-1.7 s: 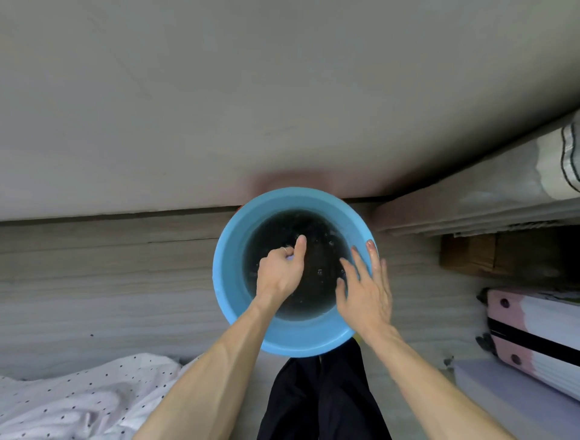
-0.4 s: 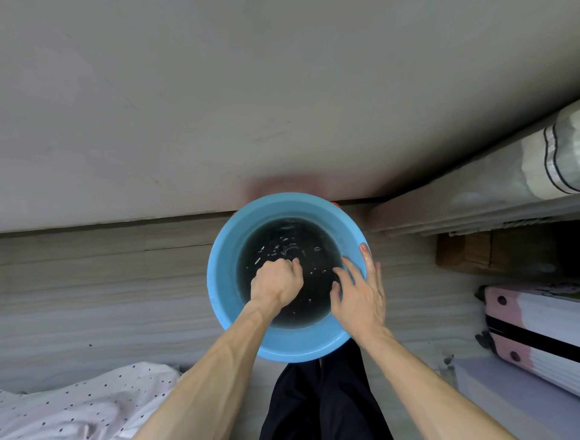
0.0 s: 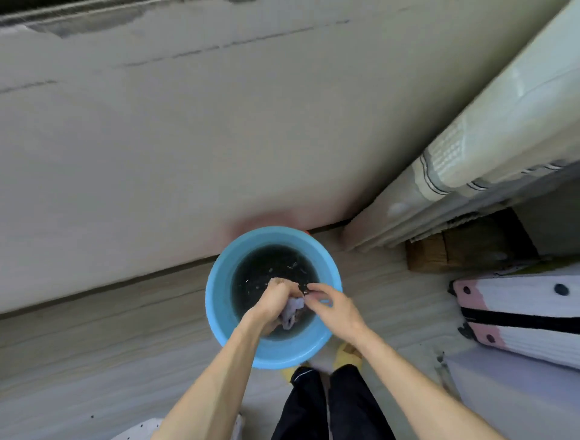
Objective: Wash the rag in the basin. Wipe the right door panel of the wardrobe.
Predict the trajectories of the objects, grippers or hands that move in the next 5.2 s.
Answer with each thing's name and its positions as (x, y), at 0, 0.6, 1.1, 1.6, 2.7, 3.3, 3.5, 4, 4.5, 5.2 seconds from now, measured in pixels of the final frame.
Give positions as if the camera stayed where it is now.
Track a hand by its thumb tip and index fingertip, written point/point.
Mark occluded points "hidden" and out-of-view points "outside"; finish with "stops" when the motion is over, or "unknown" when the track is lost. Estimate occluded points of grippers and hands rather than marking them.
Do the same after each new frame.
small lavender rag: (292, 309) outside hidden hidden hidden hidden hidden hidden hidden hidden
left hand: (301, 299)/(298, 296) outside unknown
right hand: (306, 299)/(304, 289) outside unknown

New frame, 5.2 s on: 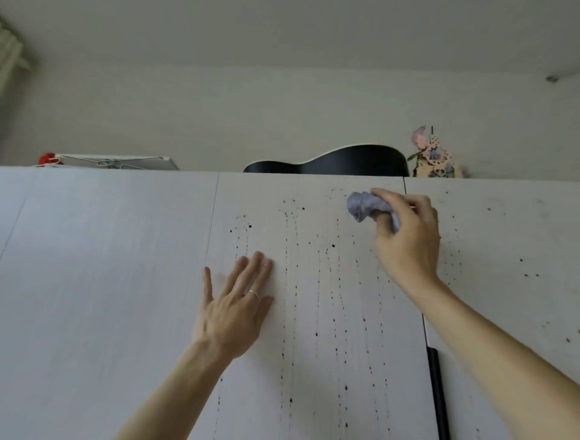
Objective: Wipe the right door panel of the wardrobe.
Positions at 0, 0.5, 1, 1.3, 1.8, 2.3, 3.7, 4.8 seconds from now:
small lavender rag: (370, 208) (303, 208) (302, 196) (276, 214) (261, 221) (275, 207) (241, 253) (307, 229)
left hand: (268, 295)/(263, 259) (266, 297)/(262, 266) (268, 295)/(264, 254) (266, 301)/(262, 257) (266, 301)/(263, 254) (264, 316)/(272, 277) (234, 360)/(236, 318) (247, 384)/(247, 333)
right hand: (383, 214)/(375, 190) (303, 221)/(299, 205) (312, 207)/(300, 190) (287, 227)/(270, 211) (270, 229)/(252, 219) (281, 213)/(272, 201) (250, 257)/(235, 246) (319, 251)/(303, 225)

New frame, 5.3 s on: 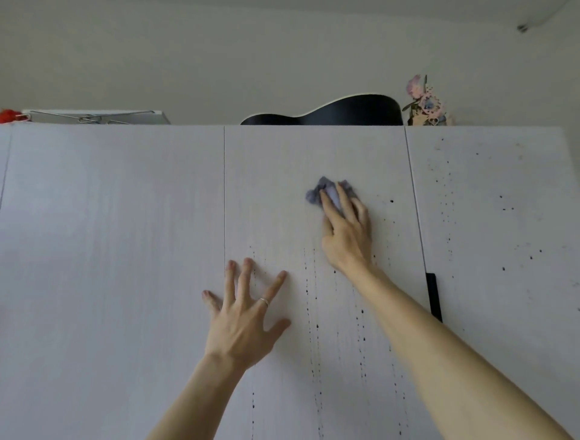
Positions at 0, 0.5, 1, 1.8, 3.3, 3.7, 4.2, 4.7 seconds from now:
small lavender rag: (329, 193) (365, 196) (370, 217) (385, 217) (249, 262) (236, 264) (235, 299) (237, 315)
left hand: (290, 319)/(279, 271) (304, 313)/(286, 262) (302, 317)/(283, 263) (306, 321)/(284, 263) (211, 322)/(210, 287) (208, 334)/(206, 298) (199, 357)/(197, 318) (192, 366)/(191, 325)
right hand: (326, 216)/(323, 190) (361, 215)/(357, 197) (380, 238)/(366, 216) (391, 234)/(382, 215) (264, 270)/(243, 259) (250, 273)/(230, 259) (249, 306)/(227, 295) (250, 323)/(227, 313)

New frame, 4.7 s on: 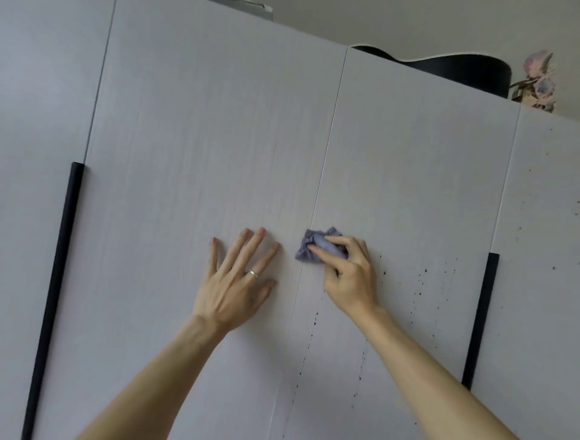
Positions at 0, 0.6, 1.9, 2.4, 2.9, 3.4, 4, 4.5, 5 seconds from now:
small lavender rag: (320, 246) (369, 216) (366, 227) (407, 231) (420, 232) (433, 248) (452, 279) (422, 336) (393, 362)
left hand: (270, 279)/(271, 244) (258, 295)/(255, 257) (285, 325)/(287, 288) (299, 306)/(304, 276) (297, 307)/(304, 275) stops
right hand: (330, 256)/(313, 241) (379, 230)/(368, 207) (375, 239)/(359, 223) (414, 247)/(404, 226) (431, 245)/(415, 227) (447, 263)/(427, 246) (462, 295)/(444, 279) (434, 350)/(422, 334) (409, 375)/(390, 361)

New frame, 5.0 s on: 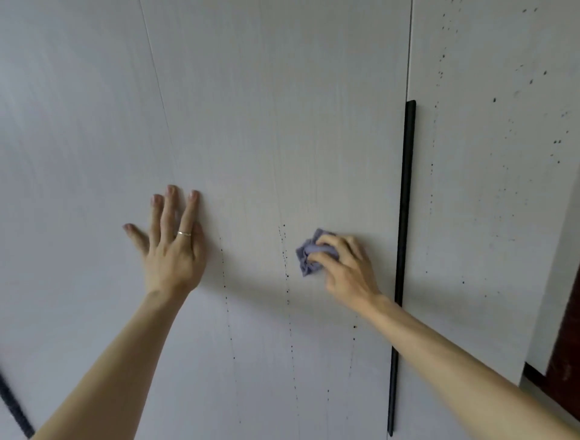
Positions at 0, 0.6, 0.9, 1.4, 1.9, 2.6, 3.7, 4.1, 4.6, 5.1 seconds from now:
small lavender rag: (316, 252) (287, 198) (273, 269) (257, 252) (227, 265) (180, 186) (263, 268) (284, 304) (314, 259) (352, 227)
left hand: (191, 229)/(188, 195) (192, 228)/(188, 195) (192, 230)/(187, 197) (192, 228)/(187, 195) (185, 283)/(176, 248) (179, 286)/(173, 254) (180, 290)/(179, 260) (188, 292)/(180, 257) (255, 273)/(236, 236) (255, 272)/(233, 235)
right hand: (332, 260)/(313, 253) (306, 208)/(283, 199) (289, 267)/(268, 268) (273, 253)/(254, 253) (237, 258)/(224, 262) (198, 195)/(180, 185) (276, 280)/(258, 271) (293, 314)/(278, 305) (320, 263)/(307, 263) (364, 234)/(347, 233)

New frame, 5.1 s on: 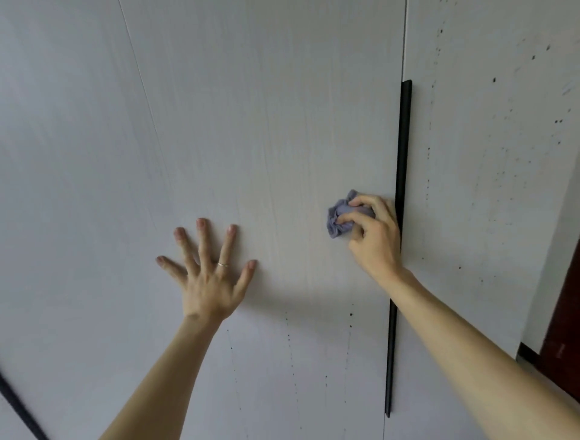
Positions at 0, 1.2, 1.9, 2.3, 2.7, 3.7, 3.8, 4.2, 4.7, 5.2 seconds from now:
small lavender rag: (348, 214) (352, 274) (306, 318) (283, 281) (252, 227) (185, 240) (168, 210) (134, 260) (201, 327) (236, 369)
left hand: (250, 263)/(227, 226) (254, 263)/(229, 225) (249, 268)/(228, 232) (200, 323)/(186, 290) (208, 346)/(186, 301) (198, 343)/(183, 306) (195, 343)/(181, 308) (140, 368)/(128, 329) (138, 392)/(128, 346) (204, 367)/(184, 332)
right hand: (360, 221)/(343, 220) (366, 283)/(349, 280) (314, 323)/(299, 324) (289, 284)/(275, 282) (270, 238)/(249, 225) (201, 250)/(177, 241) (187, 218)/(162, 207) (148, 263)/(129, 260) (200, 336)/(194, 333) (235, 369)/(228, 368)

